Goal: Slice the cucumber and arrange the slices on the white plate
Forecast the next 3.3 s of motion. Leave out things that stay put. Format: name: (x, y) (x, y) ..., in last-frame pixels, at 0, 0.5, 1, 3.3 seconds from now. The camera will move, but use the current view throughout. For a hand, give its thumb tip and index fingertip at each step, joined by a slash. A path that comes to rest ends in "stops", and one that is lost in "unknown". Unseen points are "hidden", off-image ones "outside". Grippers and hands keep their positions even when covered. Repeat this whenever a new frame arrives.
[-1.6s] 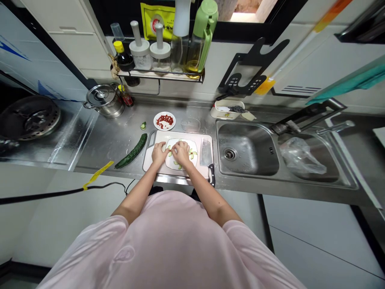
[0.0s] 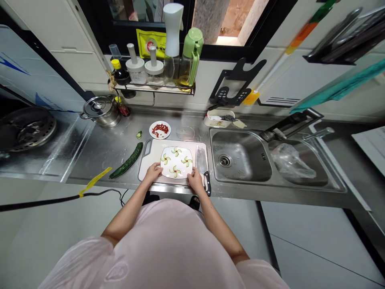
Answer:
left hand: (164, 169)/(162, 165) (165, 170)/(162, 165) (164, 170)/(162, 165) (167, 175)/(166, 172)

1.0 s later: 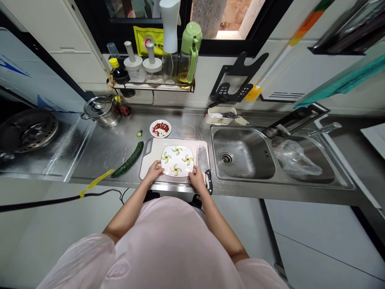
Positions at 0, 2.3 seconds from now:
left hand: (165, 169)/(162, 164) (168, 174)/(167, 171)

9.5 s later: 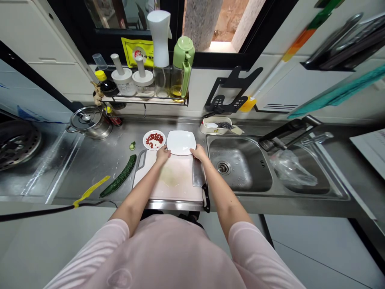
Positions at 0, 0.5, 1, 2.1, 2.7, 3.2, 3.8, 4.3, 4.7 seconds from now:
long green cucumber: (122, 178) (122, 178) (122, 178) (121, 178) (121, 177) (138, 177) (144, 181) stops
cleaver with black handle: (200, 180) (200, 180) (200, 180) (200, 180) (197, 182) (198, 183) (198, 183) (199, 184) (186, 182)
right hand: (191, 150)/(194, 146) (190, 148)/(195, 146) (193, 146)/(197, 145) (200, 181)/(205, 177) (198, 182)/(204, 176) (198, 182)/(204, 176) (198, 182)/(204, 175) (199, 181)/(201, 178) (192, 184)/(194, 181)

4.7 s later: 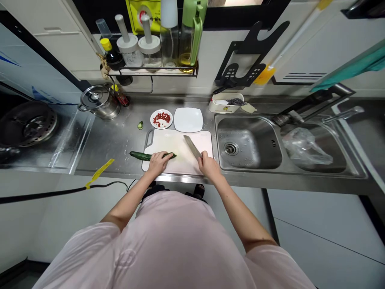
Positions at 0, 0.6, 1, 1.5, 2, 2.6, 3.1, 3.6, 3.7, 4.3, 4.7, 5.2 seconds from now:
cleaver with black handle: (195, 151) (181, 158) (180, 159) (180, 159) (179, 158) (178, 158) (177, 158) (174, 155) stops
right hand: (200, 159)/(202, 156) (190, 166)/(190, 166) (193, 169)/(189, 167) (191, 169)/(188, 167) (191, 168)/(188, 167) (188, 167)/(186, 166) (187, 166)/(184, 166) (184, 164)/(181, 163) (185, 166)/(182, 164) (184, 163)/(181, 163) stops

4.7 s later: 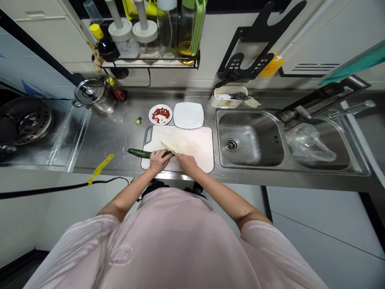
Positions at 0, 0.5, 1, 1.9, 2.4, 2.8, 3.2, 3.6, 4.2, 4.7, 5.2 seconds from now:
cleaver with black handle: (172, 151) (173, 152) (174, 152) (175, 153) (172, 150) (177, 154) (171, 149) (174, 152) (182, 156) (186, 158) (190, 152)
right hand: (182, 159)/(180, 159) (183, 160)/(180, 160) (184, 160)/(181, 160) (185, 160)/(182, 160) (181, 156)/(178, 156) (187, 161)/(184, 161) (181, 156)/(178, 155) (185, 158)/(182, 158) (194, 166)/(189, 164) (195, 165)/(194, 165) (197, 159)/(195, 156)

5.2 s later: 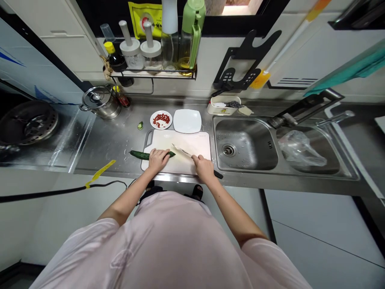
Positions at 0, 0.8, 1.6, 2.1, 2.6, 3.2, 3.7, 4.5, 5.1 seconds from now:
cleaver with black handle: (188, 155) (189, 157) (187, 155) (191, 154) (191, 154) (191, 153) (190, 153) (187, 147) (184, 150)
thin round cucumber slice: (181, 150) (179, 150) (166, 139) (158, 133) stops
left hand: (168, 155)/(170, 151) (178, 152)/(177, 149) (165, 140)/(163, 139) (156, 134)/(155, 133) (154, 133)/(155, 132) (154, 133)/(154, 132) (156, 140)/(155, 137) (164, 151)/(164, 149) (169, 155)/(170, 153)
right hand: (196, 161)/(193, 159) (192, 158)/(188, 151) (192, 155)/(189, 151) (196, 156)/(194, 152) (197, 157)/(194, 153) (197, 158)/(194, 153) (195, 157)/(194, 153) (190, 154)/(188, 154) (188, 157)/(188, 158)

